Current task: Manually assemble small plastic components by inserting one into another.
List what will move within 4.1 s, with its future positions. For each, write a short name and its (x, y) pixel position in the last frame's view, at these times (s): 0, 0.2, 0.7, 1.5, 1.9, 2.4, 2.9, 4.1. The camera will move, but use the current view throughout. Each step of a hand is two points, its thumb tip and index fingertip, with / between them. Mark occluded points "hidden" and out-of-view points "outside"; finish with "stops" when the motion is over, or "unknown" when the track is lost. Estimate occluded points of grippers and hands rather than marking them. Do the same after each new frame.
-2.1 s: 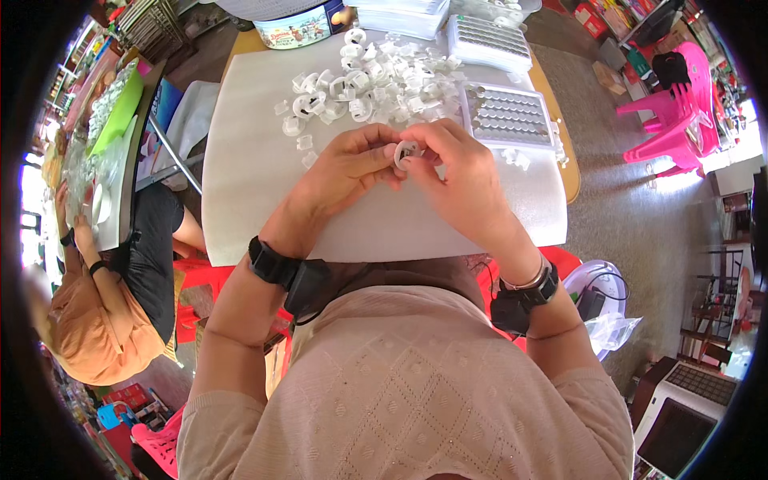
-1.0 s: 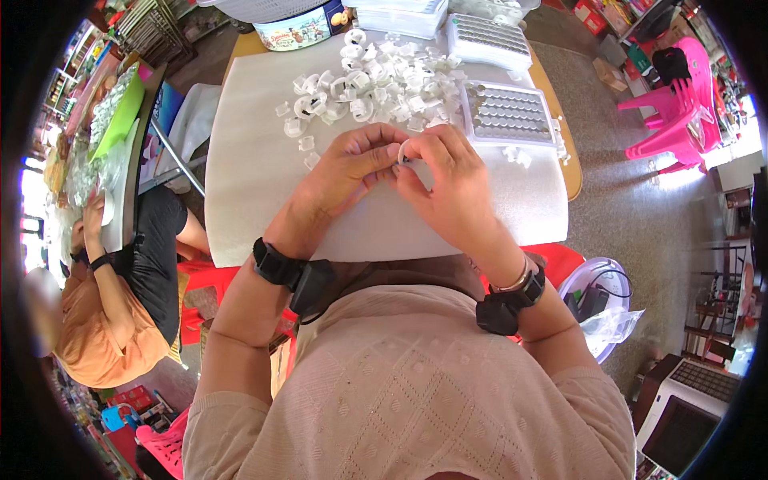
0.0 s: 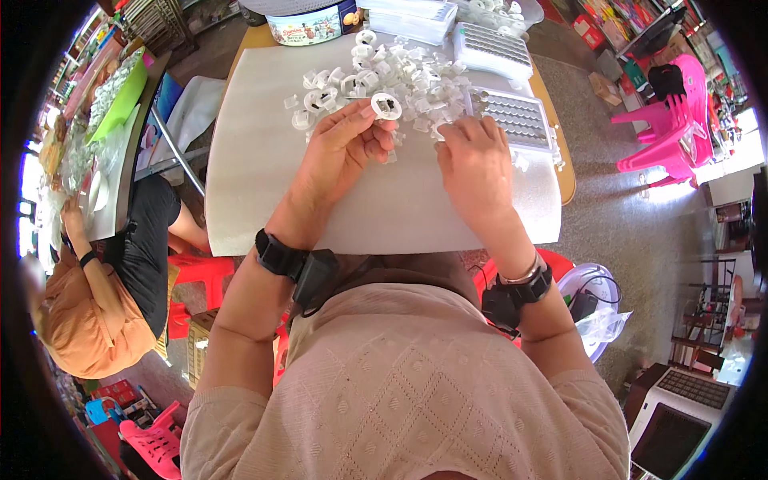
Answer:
white round plastic housing: (385, 107) (391, 112) (393, 113) (394, 116) (394, 117) (413, 139) stops
small translucent plastic cover: hidden hidden hidden (443, 178) (443, 178) (423, 141) (418, 139) (413, 138)
left hand: (366, 110)/(385, 114) (372, 114)/(393, 111) (375, 115)/(394, 111) (375, 118)/(395, 114) (375, 120)/(395, 115) (397, 139)/(416, 128) (403, 143)/(422, 133) (402, 148)/(404, 135)
right hand: (447, 143)/(446, 136) (446, 141)/(441, 135) (447, 162)/(444, 145) (457, 194)/(466, 180) (451, 183)/(455, 178) (443, 154)/(443, 141) (435, 147)/(439, 133) (422, 152)/(429, 137)

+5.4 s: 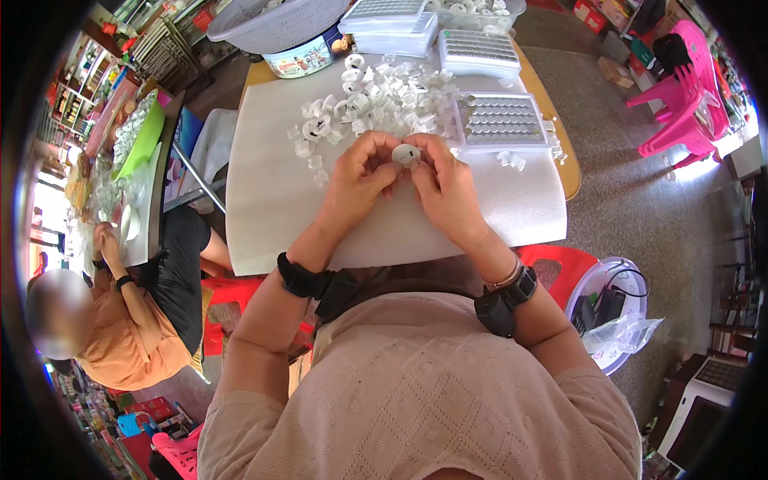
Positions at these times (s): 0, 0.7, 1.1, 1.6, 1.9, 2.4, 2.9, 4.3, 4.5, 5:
white round plastic housing: (406, 155) (378, 149) hidden hidden hidden hidden hidden hidden hidden hidden
white round plastic housing: hidden hidden hidden hidden hidden hidden (348, 122) (352, 97) (350, 95) (324, 91)
small translucent plastic cover: (320, 178) hidden hidden (322, 173) (347, 158) hidden hidden hidden hidden hidden
left hand: (397, 167)/(399, 150) (373, 146)/(372, 143) (402, 8)/(397, 0) (322, 180)/(317, 162) (351, 167)/(348, 145) (318, 162)/(301, 143) (349, 128)/(344, 114) (331, 94)/(351, 96) (334, 98)/(351, 86) (308, 95)/(329, 90)
right hand: (414, 164)/(410, 147) (422, 162)/(417, 144) (409, 171)/(406, 159) (415, 163)/(410, 155) (417, 164)/(411, 158) (418, 163)/(411, 158) (418, 166)/(410, 158) (365, 95)/(364, 89) (362, 93)/(362, 91) (359, 98)/(361, 92)

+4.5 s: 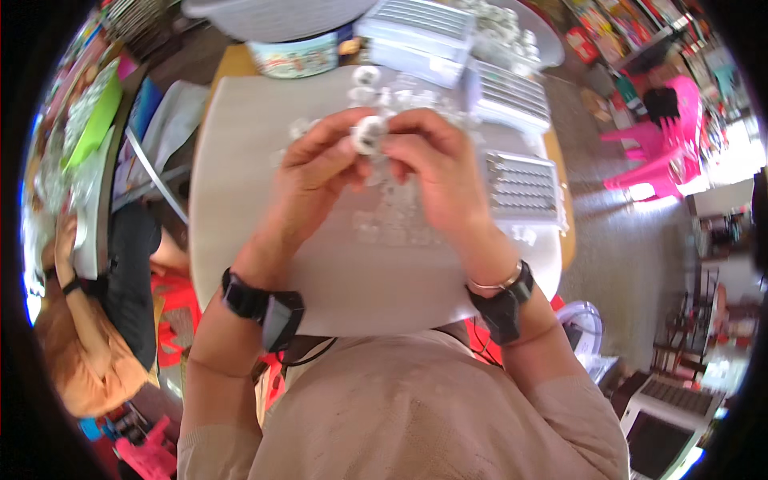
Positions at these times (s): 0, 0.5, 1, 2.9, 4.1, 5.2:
white round plastic housing: (370, 134) (330, 116) (349, 129) (381, 154) (397, 167) (398, 169)
left hand: (348, 135)/(369, 118) (308, 118)/(337, 115) (328, 124)/(357, 124) (361, 144)/(390, 140) (382, 155)/(406, 154) (381, 161)/(404, 167)
right hand: (389, 140)/(386, 134) (391, 153)/(393, 145) (562, 200)/(558, 197) (518, 152)/(515, 147) (404, 172)/(416, 166) (407, 171)/(410, 152)

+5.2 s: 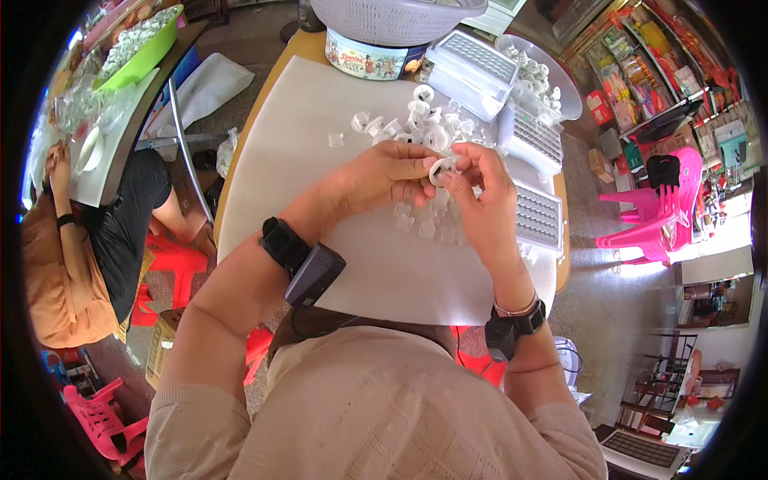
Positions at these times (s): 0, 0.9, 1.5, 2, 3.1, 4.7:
white round plastic housing: (443, 172) (442, 160) (441, 172) (450, 164) (417, 126) (357, 84)
left hand: (433, 161)/(446, 173) (430, 149)/(440, 160) (434, 150)/(447, 159) (431, 159)/(448, 150) (400, 120)/(418, 125) (327, 84)/(351, 78)
right hand: (450, 175)/(456, 160) (450, 172)/(460, 138) (453, 165)/(466, 140) (462, 163)/(457, 158) (455, 171)/(455, 160) (446, 174)/(442, 170)

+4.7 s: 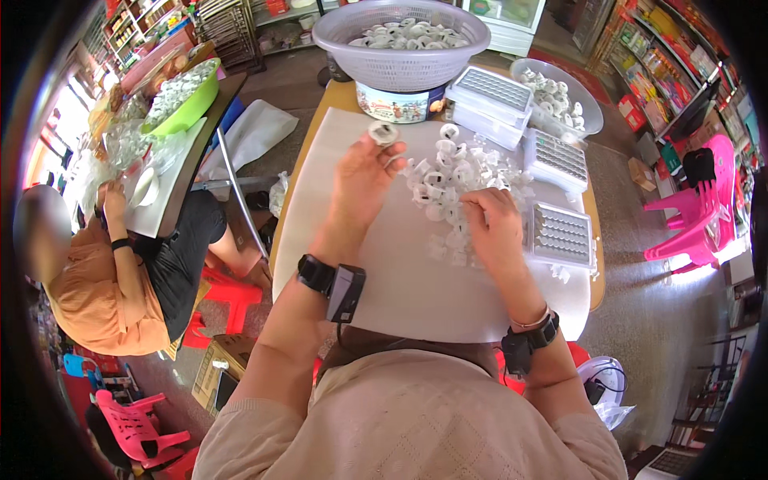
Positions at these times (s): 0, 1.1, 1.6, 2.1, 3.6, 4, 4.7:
white round plastic housing: (383, 133) hidden hidden (418, 143) (441, 177) stops
left hand: (357, 135)/(377, 128) (424, 146)/(438, 145) (422, 147)/(432, 148) (402, 140)/(418, 143) (427, 177)/(450, 166) stops
right hand: (473, 205)/(469, 202) (238, 173)/(241, 120) (242, 189)/(229, 139) (515, 227)/(515, 221) (507, 245)/(508, 241) (502, 257)/(502, 253) (489, 261)/(491, 252)

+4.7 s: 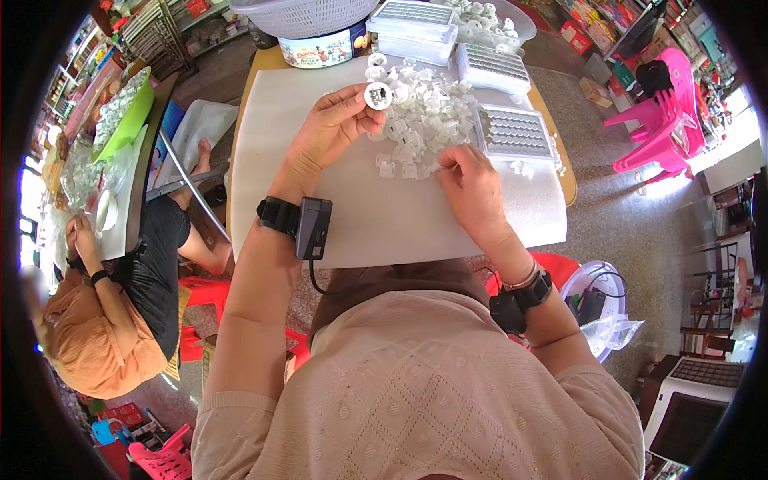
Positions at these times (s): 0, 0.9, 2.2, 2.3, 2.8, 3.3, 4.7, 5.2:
white round plastic housing: (378, 96) (379, 95) (378, 96) (379, 97) (384, 96) (386, 97) (384, 106) (436, 34)
small translucent plastic cover: hidden (442, 178) (382, 94) (383, 94) (387, 96) (387, 98) (384, 106) hidden
left hand: (360, 95)/(381, 91) (363, 94)/(383, 90) (362, 95)/(382, 89) (364, 96)/(382, 89) (368, 97)/(385, 90) (373, 97)/(388, 90) (369, 102)/(373, 96) (342, 90)/(346, 91)
right hand: (446, 173)/(445, 162) (468, 172)/(465, 163) (394, 93)/(395, 87) (395, 94)/(395, 87) (400, 98)/(401, 90) (401, 99)/(403, 84) (403, 106)/(405, 92) (440, 43)/(442, 33)

